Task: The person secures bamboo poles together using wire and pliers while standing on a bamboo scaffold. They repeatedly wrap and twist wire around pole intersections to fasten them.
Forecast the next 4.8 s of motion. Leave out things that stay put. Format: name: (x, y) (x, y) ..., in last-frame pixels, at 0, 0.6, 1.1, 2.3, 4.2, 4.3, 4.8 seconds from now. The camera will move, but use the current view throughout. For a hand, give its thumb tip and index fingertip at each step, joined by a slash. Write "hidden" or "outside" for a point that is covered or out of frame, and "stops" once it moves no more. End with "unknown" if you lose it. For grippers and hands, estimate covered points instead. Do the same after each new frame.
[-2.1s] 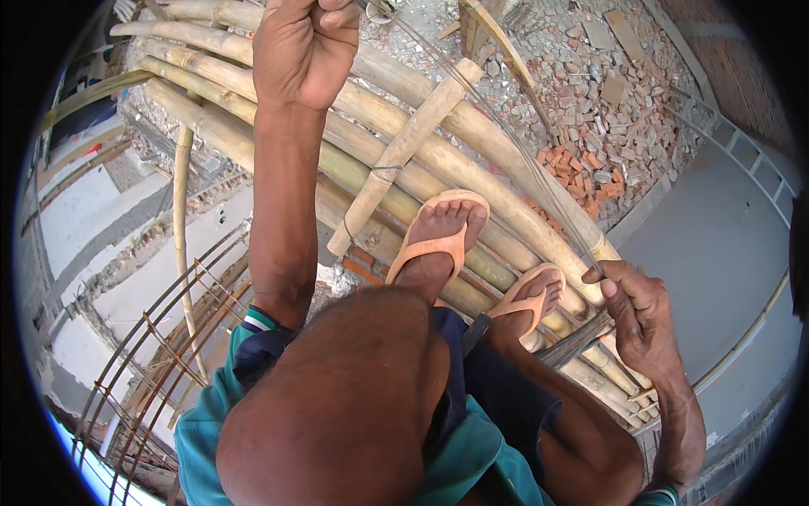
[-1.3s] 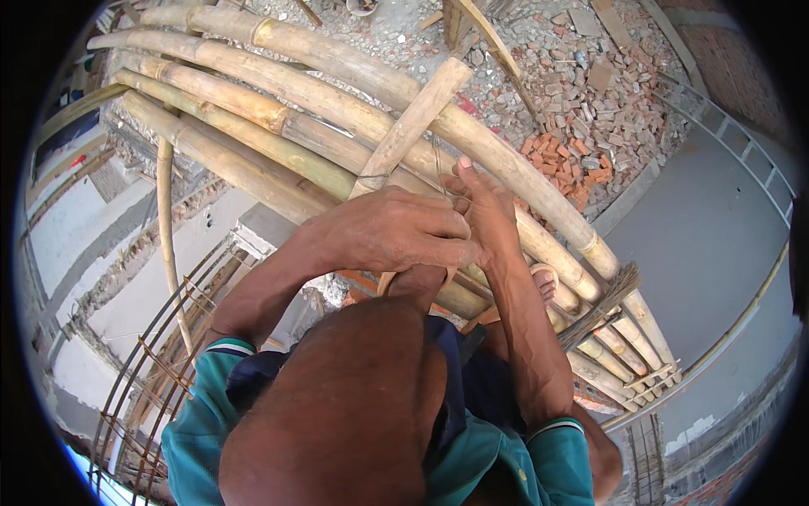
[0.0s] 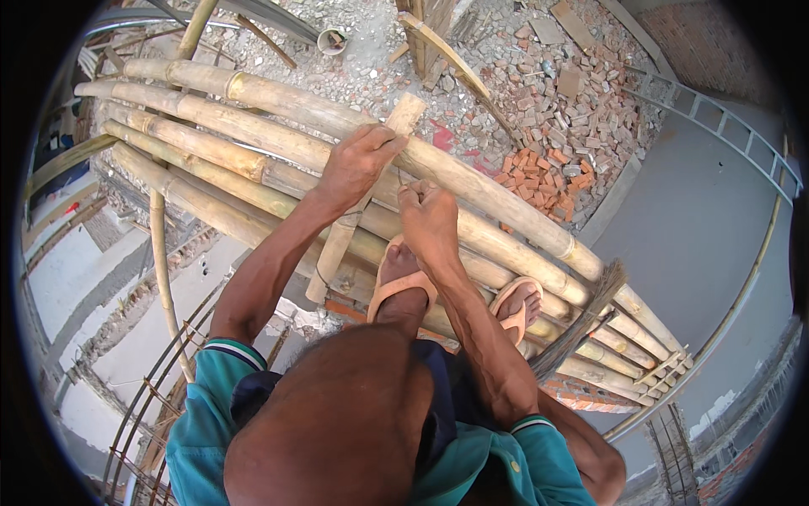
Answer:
thin tie wire strand: (397, 171) (398, 139) (394, 145) (396, 155) (407, 156) (411, 155) (407, 143)
left hand: (386, 154)/(402, 139) (392, 164)/(403, 142) (391, 162)/(393, 151) (396, 157)/(390, 154) (396, 167)/(399, 161) (404, 166)/(401, 162) (395, 163)/(394, 159)
right hand: (405, 186)/(404, 198) (398, 151)/(385, 167) (404, 155)/(409, 163) (424, 192)/(417, 170) (416, 144)/(405, 163) (438, 148)/(429, 169) (620, 295)/(620, 307)

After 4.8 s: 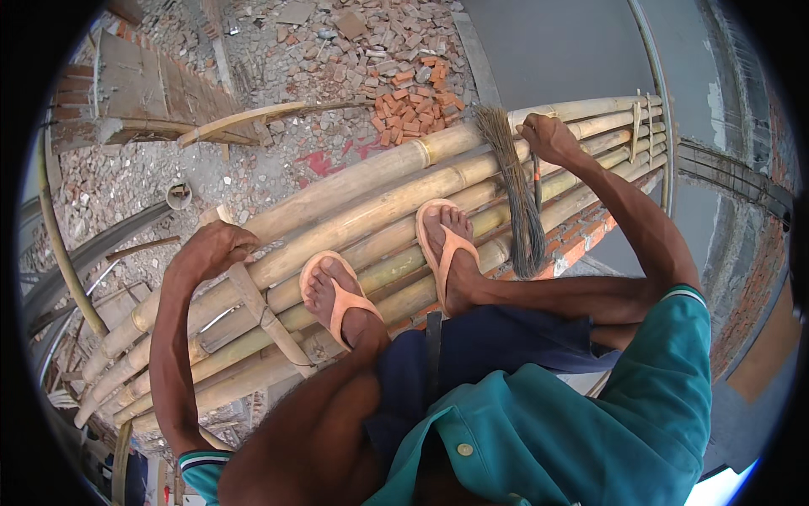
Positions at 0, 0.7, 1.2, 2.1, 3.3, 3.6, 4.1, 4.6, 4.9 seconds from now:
thin tie wire strand: (243, 234) (247, 256) (249, 252) (245, 249) (242, 251) (247, 247) (242, 249) (243, 244) (247, 240)
pliers with orange and black handles: (537, 177) (566, 144) (329, 209) (282, 259) (284, 259) (293, 252) (286, 255) (248, 209) (271, 214)
left hand: (250, 255)/(249, 252) (261, 274)/(258, 260) (274, 250)/(273, 249) (263, 256)/(282, 249) (247, 241)/(265, 227) (269, 227)/(286, 224) (260, 236)/(280, 228) (239, 208)/(275, 174) (258, 214)/(295, 180)
right hand: (519, 126)/(533, 132) (550, 148)/(560, 146) (357, 223)/(350, 200) (306, 271)/(301, 255) (319, 276)/(317, 245) (327, 281)/(335, 259) (306, 257)/(324, 243) (274, 154)/(257, 155) (310, 183)/(304, 176)

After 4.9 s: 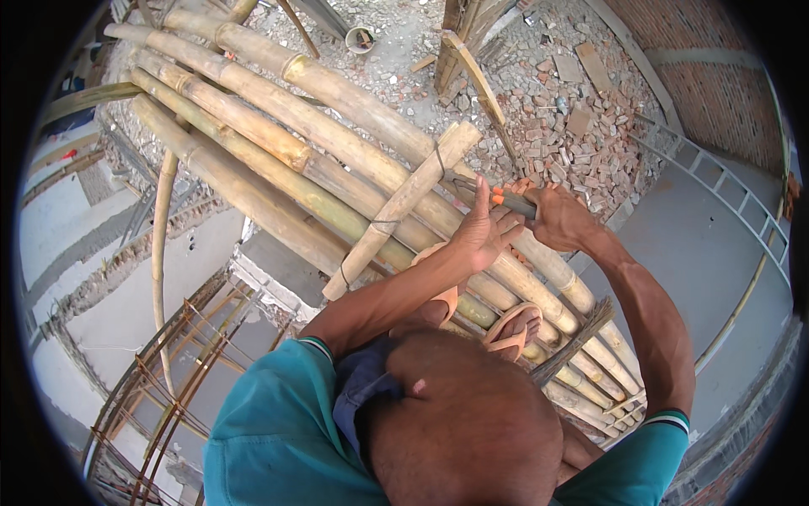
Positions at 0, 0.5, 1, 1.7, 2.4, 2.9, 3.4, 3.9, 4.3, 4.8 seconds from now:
pliers with orange and black handles: (497, 196) (494, 203) (503, 169) (506, 167) (468, 225) (436, 230) (458, 229) (444, 232) (487, 210) (478, 222)
left hand: (480, 177)/(511, 192) (479, 159)/(494, 181) (451, 125)/(448, 126) (492, 128)/(475, 120) (481, 128)/(474, 122) (480, 120)/(470, 113) (457, 191)/(434, 179) (456, 196)/(458, 221) (477, 180)/(490, 197) (486, 196)/(477, 211)
right hand: (528, 216)/(527, 205) (533, 214)/(536, 193) (543, 160)/(539, 150) (545, 161)/(542, 151) (473, 259)/(473, 282) (420, 255)/(412, 272) (450, 265)/(442, 264) (414, 277)/(413, 279) (515, 249)/(527, 238) (503, 261)/(506, 251)

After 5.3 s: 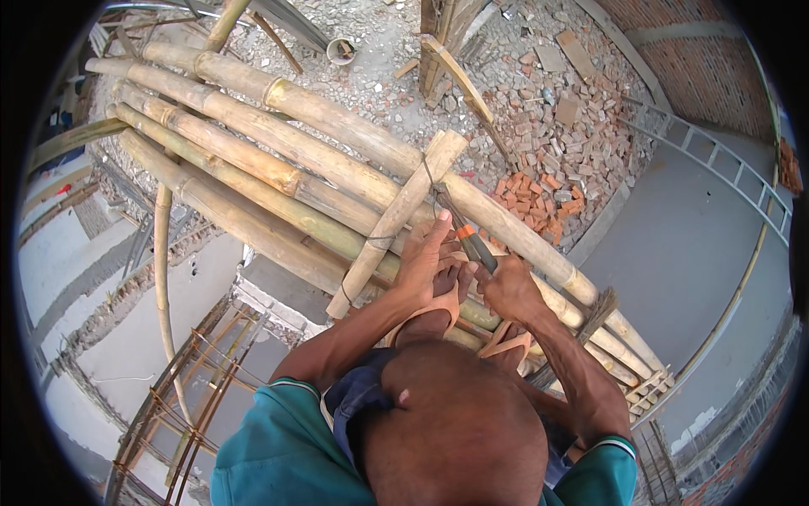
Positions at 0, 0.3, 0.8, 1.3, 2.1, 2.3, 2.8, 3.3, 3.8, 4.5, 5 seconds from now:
pliers with orange and black handles: (465, 233) (463, 233) (458, 236) (468, 235) (472, 231) (467, 229) (498, 270) (607, 329) (597, 358) (619, 398) (587, 325)
left hand: (443, 214)/(448, 228) (436, 213)/(441, 225) (449, 209)/(467, 217) (458, 184)/(468, 203) (469, 186)/(477, 209) (426, 199)/(428, 208) (288, 121)/(252, 111) (212, 145)/(193, 158) (357, 95)/(334, 80) (401, 74)/(388, 63) outside
right hand: (475, 267)/(487, 288) (472, 264)/(483, 291) (465, 264)/(461, 283) (480, 276)/(500, 239) (489, 273)/(496, 245) (503, 268)/(502, 238) (530, 308)/(530, 293) (603, 360)/(603, 356) (561, 356)/(575, 337) (550, 425)/(582, 410) (554, 332)/(558, 329)

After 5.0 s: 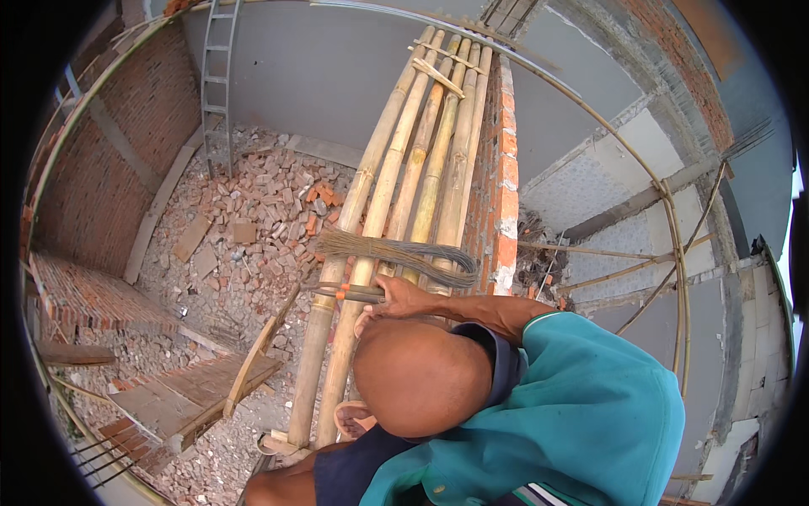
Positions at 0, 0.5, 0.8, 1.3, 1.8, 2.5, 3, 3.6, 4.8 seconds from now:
pliers with orange and black handles: (343, 292) (403, 213) (403, 215) (403, 215) (403, 215) (395, 218) (385, 296) (498, 254) hidden
folded bundle of tie wire: (398, 256) (398, 256) (393, 253) (389, 259) (263, 327) (218, 406) (244, 390) (247, 397) hidden
left hand: outside outside (238, 481)/(215, 464) (254, 370)/(249, 364) (231, 325)/(249, 314) (148, 448)/(169, 460) (178, 482)/(183, 466) (184, 446)/(208, 444) unknown
right hand: (367, 315)/(374, 290) (424, 227)/(428, 215) (399, 278)/(400, 248) (407, 282)/(401, 268) (297, 358)/(255, 320) (407, 236)/(410, 215) (396, 310)/(408, 302) (507, 279)/(521, 274) unknown

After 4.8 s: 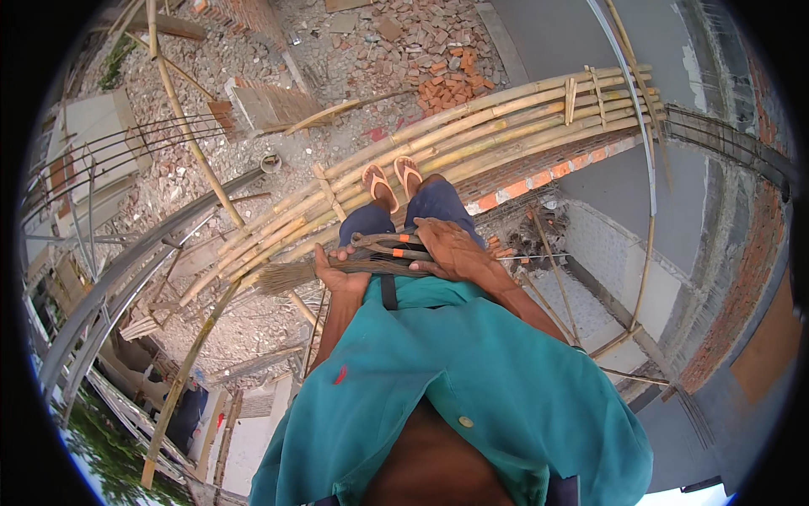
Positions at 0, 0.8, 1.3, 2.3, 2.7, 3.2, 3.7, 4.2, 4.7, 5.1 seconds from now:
pliers with orange and black handles: (399, 245) (564, 245) (554, 259) (666, 195) (702, 161) (733, 135) (732, 129) (730, 128) (727, 159) (723, 167)
folded bundle of tie wire: (360, 267) (320, 109) (393, 99) outside (657, 51) (715, 96) (717, 106) (711, 106) (716, 154) (707, 160)
left hand: (314, 245)/(330, 258) (261, 134)/(279, 122) (330, 118)/(360, 99) outside (656, 15)/(666, 32) (709, 81)/(711, 89) (715, 102)/(716, 106) (712, 106)/(713, 104) (718, 166)/(718, 159) (716, 149)/(706, 142)
right hand: (414, 268)/(420, 230) (544, 249)/(549, 256) (538, 262)/(535, 275) (655, 188)/(646, 193) (690, 156)/(687, 163) (714, 126)/(715, 136) (716, 116)/(715, 128) (712, 109)/(711, 120) (714, 140)/(712, 153) (706, 145)/(704, 155)

